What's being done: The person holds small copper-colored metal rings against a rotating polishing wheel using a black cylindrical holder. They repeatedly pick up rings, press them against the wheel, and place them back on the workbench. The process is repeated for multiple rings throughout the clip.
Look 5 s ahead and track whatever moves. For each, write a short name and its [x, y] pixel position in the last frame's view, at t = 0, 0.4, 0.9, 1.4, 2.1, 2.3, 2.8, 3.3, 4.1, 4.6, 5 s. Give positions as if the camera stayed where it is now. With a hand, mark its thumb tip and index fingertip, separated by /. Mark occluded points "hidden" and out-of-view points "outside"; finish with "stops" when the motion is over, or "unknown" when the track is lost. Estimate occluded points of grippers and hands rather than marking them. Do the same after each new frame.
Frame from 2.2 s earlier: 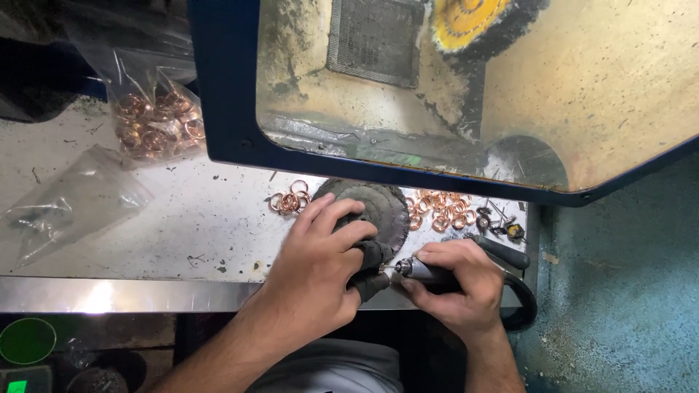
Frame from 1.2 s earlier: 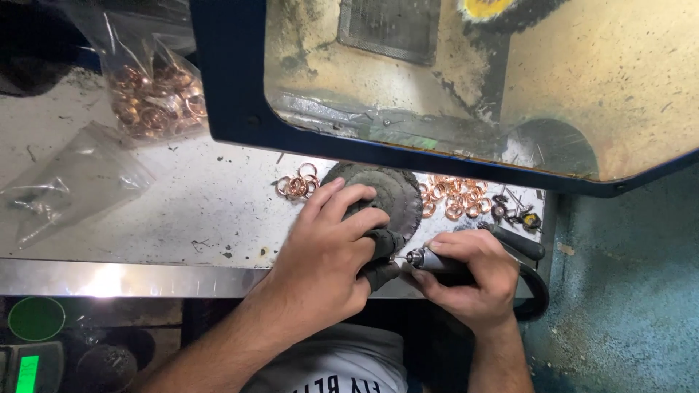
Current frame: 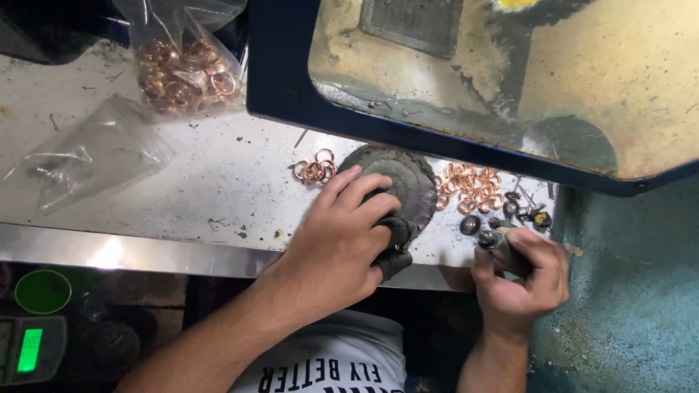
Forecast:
gray and black rotary polishing handpiece: [506, 253] [497, 252] [457, 255] [454, 253] [454, 254] [453, 256] [452, 255] [453, 256] [459, 260] [457, 263] [492, 260]
left hand: [372, 259]/[373, 252] [374, 257]/[382, 246] [389, 255]/[380, 248] [397, 255]/[381, 249] [410, 259]/[386, 248] [398, 259]/[384, 249] [411, 261]/[388, 247] [407, 258]/[383, 247] [386, 256]/[381, 252] [402, 265]/[384, 253] [415, 277]/[385, 249]
right hand: [479, 251]/[517, 238] [472, 251]/[505, 240] [423, 259]/[455, 239] [425, 259]/[450, 238] [424, 261]/[449, 239] [422, 261]/[449, 240] [424, 261]/[447, 239] [426, 263]/[448, 240] [423, 265]/[453, 242] [427, 263]/[452, 244] [461, 252]/[495, 238]

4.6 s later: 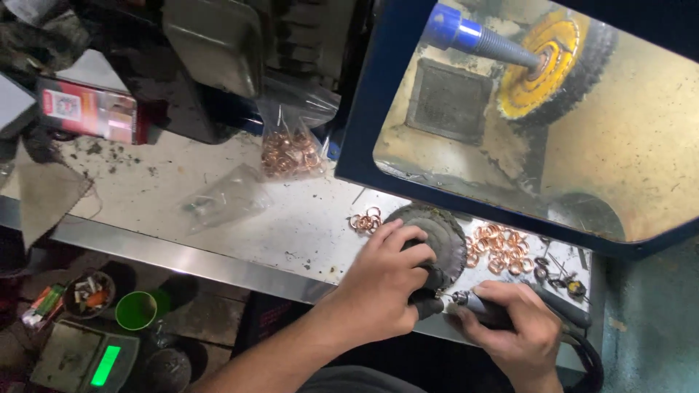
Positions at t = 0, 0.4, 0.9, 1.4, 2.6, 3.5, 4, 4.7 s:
gray and black rotary polishing handpiece: [484, 309] [519, 312] [517, 310] [515, 311] [583, 323] [576, 284] [567, 280] [480, 275]
small copper ring: hidden hidden hidden hidden [325, 274] [332, 274] [346, 292] [439, 283]
left hand: [432, 302]/[417, 291] [443, 314]/[418, 288] [381, 245]/[347, 236] [333, 235]/[339, 229] [329, 270]/[325, 238] [335, 278]/[328, 245] [349, 293]/[341, 255] [344, 277]/[334, 240]
right hand: [457, 307]/[479, 292] [489, 302]/[522, 292] [489, 302]/[518, 295] [488, 302]/[516, 295] [540, 312]/[594, 305] [547, 275]/[575, 265] [540, 276]/[570, 259] [442, 283]/[471, 251]

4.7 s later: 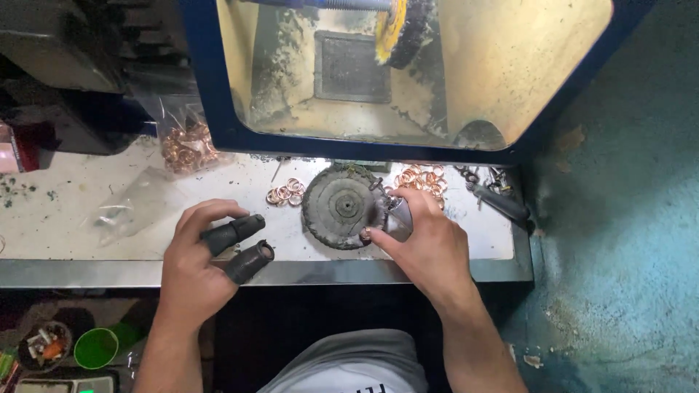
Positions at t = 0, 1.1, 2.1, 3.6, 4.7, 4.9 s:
gray and black rotary polishing handpiece: [400, 217] [384, 223] [408, 209] [421, 235] [409, 223] [408, 224]
left hand: [265, 250]/[245, 217] outside/[526, 385] [353, 251]/[347, 229] [359, 254]/[350, 226] [363, 244]/[343, 242] [348, 254]/[343, 239]
right hand: [368, 234]/[389, 198] [363, 242]/[380, 185] [370, 237]/[400, 176] [389, 238]/[402, 195] [367, 242]/[390, 184] [365, 245]/[389, 187]

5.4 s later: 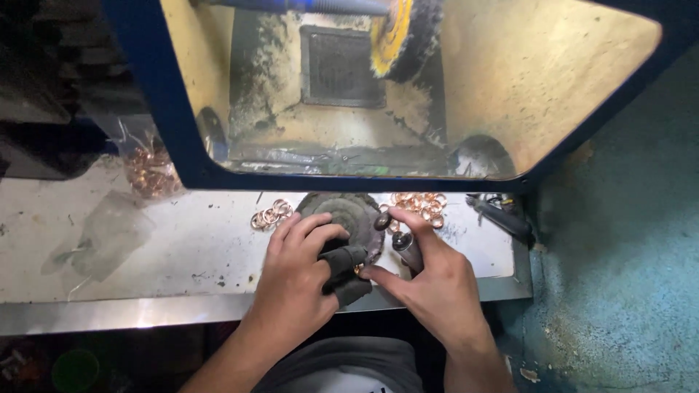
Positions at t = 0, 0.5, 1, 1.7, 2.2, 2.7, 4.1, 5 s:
gray and black rotary polishing handpiece: [410, 253] [412, 253] [414, 250] [429, 223] [415, 209] [433, 216] [414, 267] [412, 267]
small copper ring: [359, 270] [359, 271] [360, 270] [367, 267] [378, 241] [375, 257] [369, 266] [371, 268]
left hand: [354, 283]/[341, 268] [351, 279]/[335, 274] [347, 279]/[334, 277] [379, 285]/[356, 256] [370, 257]/[358, 240] [382, 274]/[370, 250] [343, 284]/[338, 283] [341, 285]/[339, 283]
right hand: [363, 276]/[390, 214] [366, 275]/[396, 211] [368, 272]/[399, 209] [407, 220]/[428, 203] [399, 205]/[430, 208] [417, 216]/[435, 206] [387, 273]/[405, 253] [384, 272]/[403, 251]

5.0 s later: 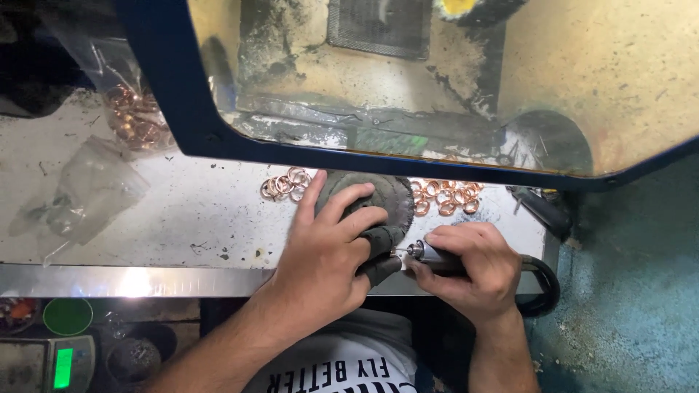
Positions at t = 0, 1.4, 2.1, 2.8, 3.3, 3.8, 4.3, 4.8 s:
left hand: [357, 268]/[356, 266] [360, 267]/[360, 264] [361, 270]/[359, 265] [359, 270]/[358, 265] [377, 264]/[364, 259] [382, 260]/[364, 259] [366, 267]/[361, 262] [359, 271]/[359, 266]

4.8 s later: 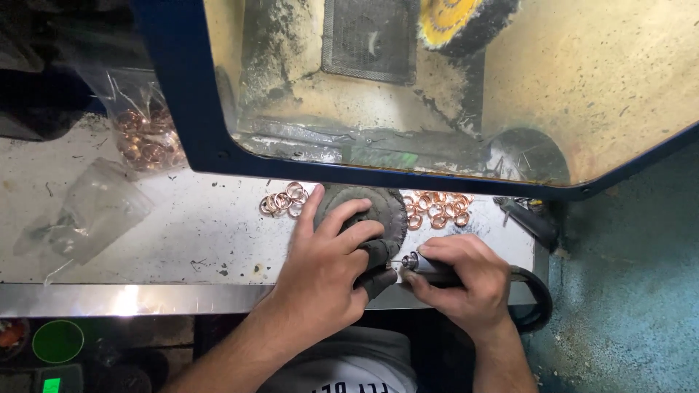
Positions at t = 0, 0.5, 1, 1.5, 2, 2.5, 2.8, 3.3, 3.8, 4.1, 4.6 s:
gray and black rotary polishing handpiece: [436, 269] [434, 269] [442, 271] [483, 257] [479, 258] [479, 258] [493, 264] [509, 234] [441, 265] [415, 243] [459, 246]
left hand: [356, 283]/[356, 278] [369, 276]/[360, 274] [355, 281]/[355, 278] [361, 281]/[358, 276] [374, 279]/[358, 272] [279, 221]/[253, 212] [288, 243]/[250, 207] [335, 275]/[338, 245] [355, 280]/[336, 226] [363, 308]/[330, 274] [389, 279]/[368, 266]
right hand: [406, 272]/[423, 251] [405, 276]/[423, 253] [411, 279]/[438, 258] [456, 255]/[487, 245] [454, 255]/[483, 246] [455, 254]/[482, 244] [466, 257]/[496, 244] [477, 228]/[499, 207] [417, 273]/[420, 253] [388, 263]/[398, 224] [405, 268]/[436, 218]

